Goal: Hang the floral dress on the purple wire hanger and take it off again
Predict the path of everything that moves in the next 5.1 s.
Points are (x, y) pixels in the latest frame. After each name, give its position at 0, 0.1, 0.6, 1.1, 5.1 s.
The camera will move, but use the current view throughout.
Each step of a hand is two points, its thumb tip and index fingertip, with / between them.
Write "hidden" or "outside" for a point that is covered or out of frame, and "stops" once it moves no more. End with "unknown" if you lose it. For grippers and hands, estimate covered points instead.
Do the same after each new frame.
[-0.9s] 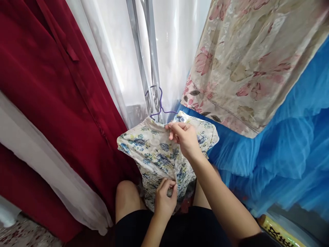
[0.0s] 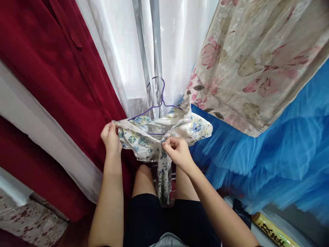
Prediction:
white dress with blue floral print: (162, 145) (165, 147) (182, 156) (178, 187) hidden
left hand: (115, 121)/(116, 124) (120, 130)/(121, 133) (155, 155)/(157, 154) (180, 162)/(185, 165) unknown
right hand: (164, 145)/(167, 151) (163, 148)/(166, 155) (206, 164)/(204, 167) (184, 177)/(176, 177) (206, 237)/(183, 185)

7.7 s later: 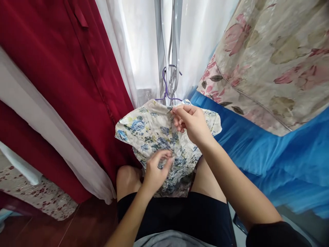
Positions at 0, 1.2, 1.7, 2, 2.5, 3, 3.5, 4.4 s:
white dress with blue floral print: (167, 145) (174, 146) (179, 166) (196, 172) (203, 189) (194, 149) (177, 149) (173, 150)
left hand: (170, 157)/(171, 153) (129, 134)/(132, 132) (158, 147)/(162, 151) (200, 160)/(205, 162) (190, 187)/(185, 188) (170, 158)/(165, 157) (144, 147)/(141, 149) (135, 103)/(135, 100)
right hand: (171, 107)/(172, 115) (173, 152)/(177, 159) (187, 171)/(189, 173) (185, 173)/(181, 164) (211, 188)/(218, 193) (203, 109)/(204, 110) (190, 111)/(188, 111) (221, 116)/(205, 116)

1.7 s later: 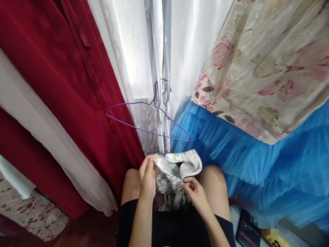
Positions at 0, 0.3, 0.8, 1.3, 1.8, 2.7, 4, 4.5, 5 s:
white dress with blue floral print: (174, 177) (189, 184) (198, 203) (186, 159) (171, 159) (167, 160) (104, 195) (130, 191) (168, 152)
purple wire hanger: (151, 118) (151, 118) (151, 118) (151, 118) (151, 118) (151, 118) (103, 151) (149, 153) (186, 106)
left hand: (151, 157)/(156, 161) (193, 171)/(198, 173) (185, 200)/(180, 201) (162, 169)/(158, 168) (138, 157)/(136, 159) (131, 113)/(131, 110) (136, 108)/(137, 129) (179, 128)/(180, 131) unknown
right hand: (182, 182)/(184, 184) (178, 185)/(175, 175) (204, 202)/(212, 207) (194, 120)/(196, 120) (181, 122)/(180, 121) (210, 127)/(197, 126) (176, 175)/(162, 148) (192, 157)/(191, 144) (217, 129)/(223, 125)

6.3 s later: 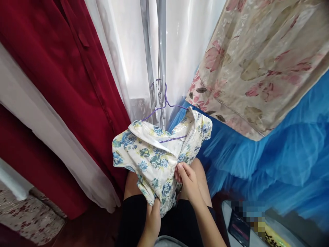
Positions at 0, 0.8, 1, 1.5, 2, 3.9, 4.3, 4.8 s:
white dress with blue floral print: (160, 161) (166, 155) (170, 149) (163, 149) (168, 148) (178, 173) (176, 201) (176, 193)
left hand: (158, 193)/(156, 183) (160, 180)/(155, 171) (176, 175)/(176, 170) (175, 172)/(175, 171) (165, 161)/(166, 156) (174, 161)/(177, 163) (173, 177)/(177, 168) (135, 174)/(136, 172)
right hand: (178, 164)/(178, 174) (181, 170)/(180, 179) (178, 173)/(175, 180) (176, 132)/(176, 140) (170, 121)/(168, 126) (184, 163)/(174, 165) (175, 200)/(170, 192) (195, 169)/(191, 164)

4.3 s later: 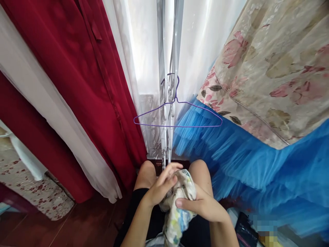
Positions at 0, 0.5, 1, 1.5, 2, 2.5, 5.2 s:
white dress with blue floral print: (179, 204) (179, 196) (163, 151) (176, 149) (176, 153) (174, 155) (154, 157)
purple wire hanger: (176, 114) (176, 114) (176, 114) (177, 112) (166, 116) stops
left hand: (177, 178)/(182, 170) (138, 170)/(140, 168) (137, 122)/(141, 124) (156, 119)/(160, 109) (143, 112)/(140, 112) (150, 115)/(143, 124) (146, 168)/(141, 156)
right hand: (178, 203)/(173, 194) (202, 173)/(198, 167) (181, 127)/(186, 135) (213, 128)/(223, 115) (216, 124)/(211, 129) (211, 124)/(204, 125) (166, 171)/(167, 176)

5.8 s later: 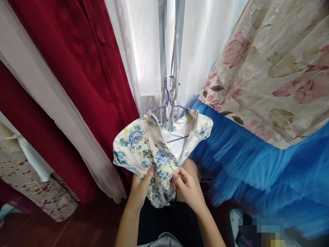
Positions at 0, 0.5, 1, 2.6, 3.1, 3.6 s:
white dress with blue floral print: (160, 156) (166, 153) (163, 150) (171, 160) (186, 177) (204, 198)
left hand: (152, 165)/(147, 157) (165, 180)/(165, 177) (169, 185)/(170, 190) (131, 149)/(132, 154) (190, 165)/(193, 162) (180, 199)/(171, 200)
right hand: (174, 173)/(176, 181) (173, 181)/(176, 189) (174, 155)/(174, 163) (176, 157)/(178, 165) (178, 177)/(174, 169) (216, 196)/(214, 188)

